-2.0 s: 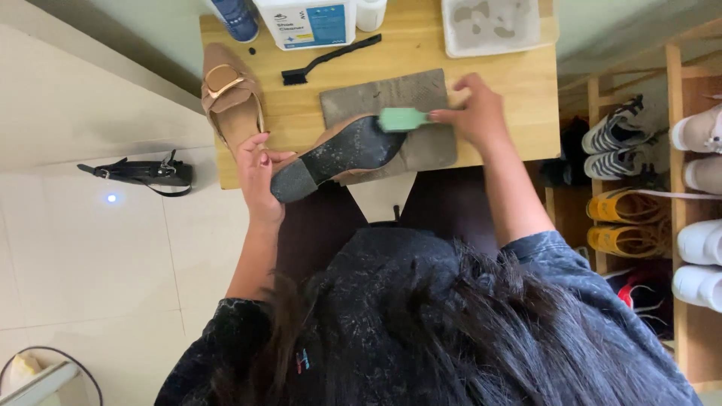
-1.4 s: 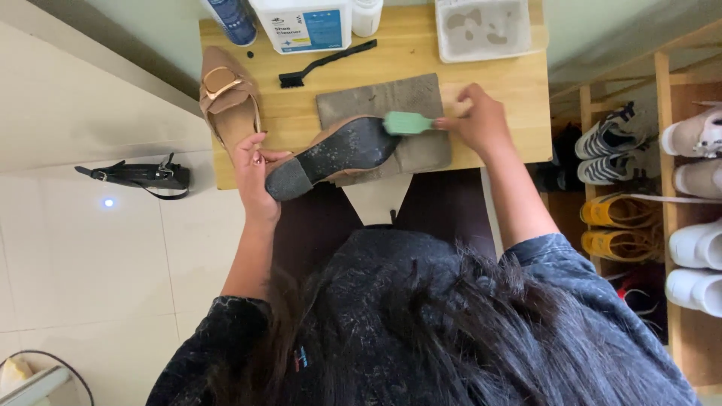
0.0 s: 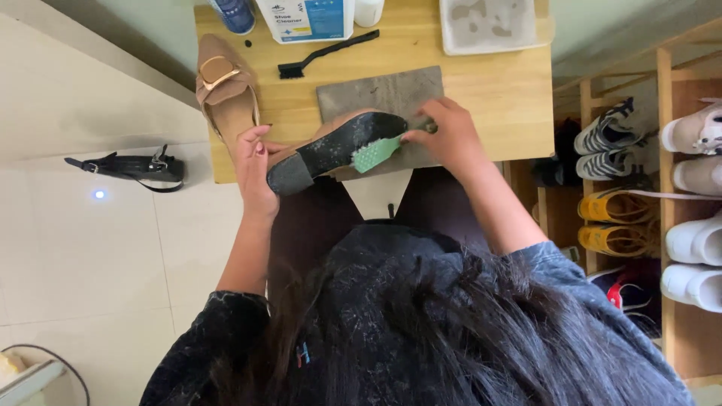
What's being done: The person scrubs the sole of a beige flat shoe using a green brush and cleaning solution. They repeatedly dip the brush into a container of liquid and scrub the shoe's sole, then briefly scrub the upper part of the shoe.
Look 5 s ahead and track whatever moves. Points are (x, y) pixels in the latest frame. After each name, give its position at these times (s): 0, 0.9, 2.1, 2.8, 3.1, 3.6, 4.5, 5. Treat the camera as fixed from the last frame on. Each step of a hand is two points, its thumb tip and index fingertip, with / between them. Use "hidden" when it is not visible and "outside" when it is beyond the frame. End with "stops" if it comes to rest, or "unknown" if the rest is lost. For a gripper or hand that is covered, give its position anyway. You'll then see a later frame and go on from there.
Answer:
beige flat shoe with black sole: (335, 149) (339, 148) (339, 142) (346, 137) (350, 124) (347, 118) (346, 118) (348, 124)
green scrub brush: (387, 149) (389, 150) (412, 114) (518, 72) (547, 43) (501, 17) (494, 26) (499, 21)
left hand: (255, 144)/(264, 129) (258, 144)/(269, 132) (266, 143)/(293, 146) (282, 127)/(295, 124) (286, 129)/(284, 113) (303, 156)/(292, 107) (321, 170)/(301, 109) (324, 173)/(308, 118)
right hand: (405, 135)/(418, 116) (409, 134)/(422, 110) (429, 109)/(451, 78) (533, 95)/(520, 112) (538, 97)/(545, 89) (508, 42)/(508, 23) (502, 54)/(505, 43) (502, 61)/(505, 43)

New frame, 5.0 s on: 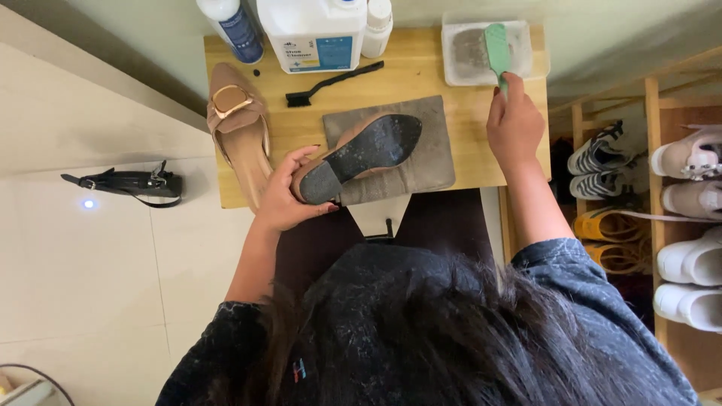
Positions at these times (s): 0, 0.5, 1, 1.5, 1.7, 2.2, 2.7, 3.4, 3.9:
green scrub brush: (499, 59) (496, 64) (492, 75) (510, 61) (460, 99) (418, 157) (419, 159) (394, 180) (405, 161)
left hand: (333, 203)/(318, 150) (338, 210)/(323, 151) (321, 214)/(309, 165) stops
right hand: (501, 95)/(504, 79) (494, 99)/(499, 85) (487, 112)/(492, 98) (503, 99)/(509, 83) (467, 142)/(469, 115) (430, 191)/(426, 172) (430, 191)/(428, 177) (407, 214)/(405, 206) (420, 206)/(410, 184)

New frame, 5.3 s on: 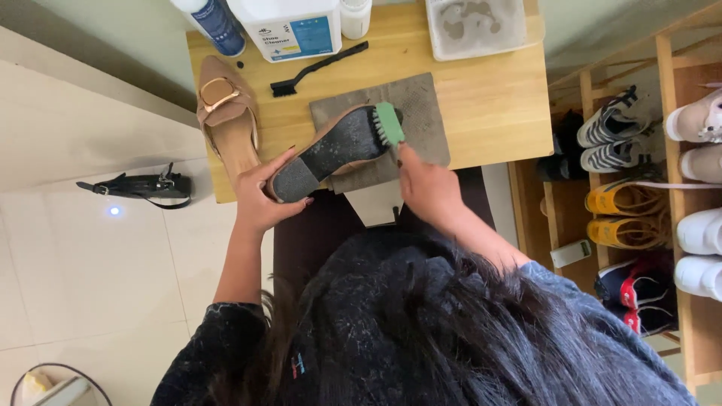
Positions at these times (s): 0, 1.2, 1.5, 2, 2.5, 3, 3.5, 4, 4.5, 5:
green scrub brush: (393, 132) (416, 126) (415, 141) (411, 142) (412, 135) (398, 148) (411, 140) (425, 148) (422, 151) (399, 161)
left hand: (311, 203)/(296, 153) (313, 200)/(292, 153) (312, 197)/(291, 152) (312, 194)/(291, 154) (301, 187)/(292, 164) (298, 180)/(290, 164) (294, 180)/(286, 166) stops
right hand: (406, 170)/(403, 158) (425, 158)/(426, 152) (421, 175)/(426, 170) (423, 177)/(421, 162) (425, 174)/(422, 157) (408, 187)/(405, 162) (417, 178)/(419, 167) (433, 183)/(432, 168) (430, 184)/(429, 170) (410, 197)/(405, 176)

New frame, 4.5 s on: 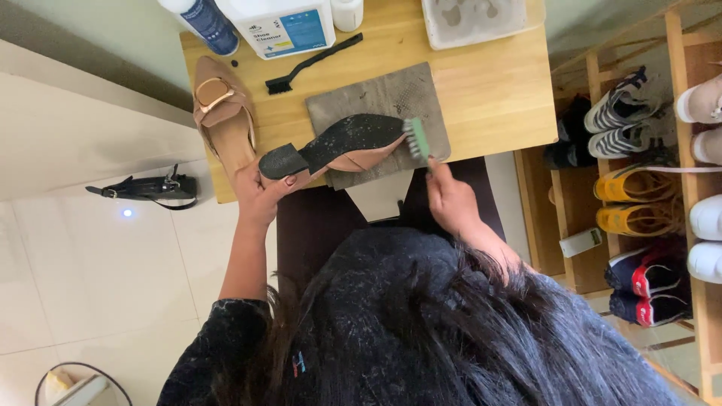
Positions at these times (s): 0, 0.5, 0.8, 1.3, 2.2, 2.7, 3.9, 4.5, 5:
beige flat shoe with black sole: (333, 150) (333, 148) (325, 142) (342, 146) (350, 150) (345, 149) (348, 151) (351, 155) (354, 152)
green scrub brush: (421, 145) (397, 156) (426, 135) (434, 109) (427, 106) (421, 113) hidden hidden hidden
left hand: (289, 176)/(283, 162) (292, 174)/(287, 162) (290, 185)/(271, 148) (311, 201)/(307, 169) (286, 194)/(298, 146) (281, 196)/(296, 148) (279, 196)/(301, 161) (285, 202)/(304, 165) (285, 198)/(306, 160)
right hand: (429, 178)/(428, 164) (409, 193)/(404, 171) (437, 168)/(432, 152) (448, 146)/(442, 128) (436, 146)/(429, 128) (431, 154)/(424, 134) (703, 69)/(694, 84) unknown

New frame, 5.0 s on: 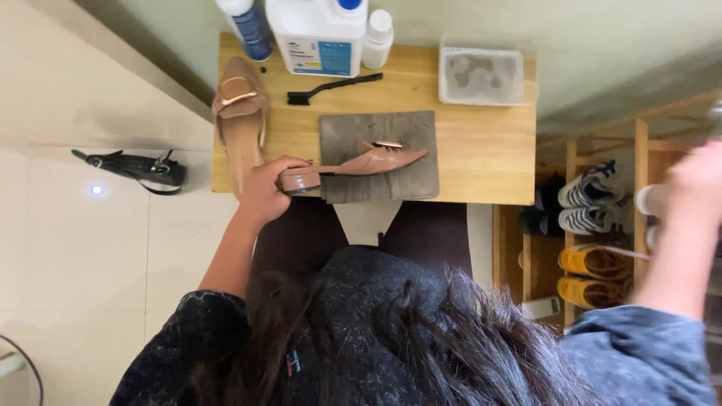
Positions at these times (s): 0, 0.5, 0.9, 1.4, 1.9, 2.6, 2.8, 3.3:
left hand: (280, 195)/(308, 164) (287, 192)/(314, 160) (290, 190)/(314, 161) (293, 185)/(313, 158) (287, 188)/(311, 158) stops
right hand: (652, 161)/(650, 165) (434, 190)/(434, 185) (431, 183)/(431, 178) (430, 190)/(431, 189) (432, 190)/(432, 195) (432, 194)/(430, 200) (433, 196)/(430, 201) (441, 187)/(437, 194)

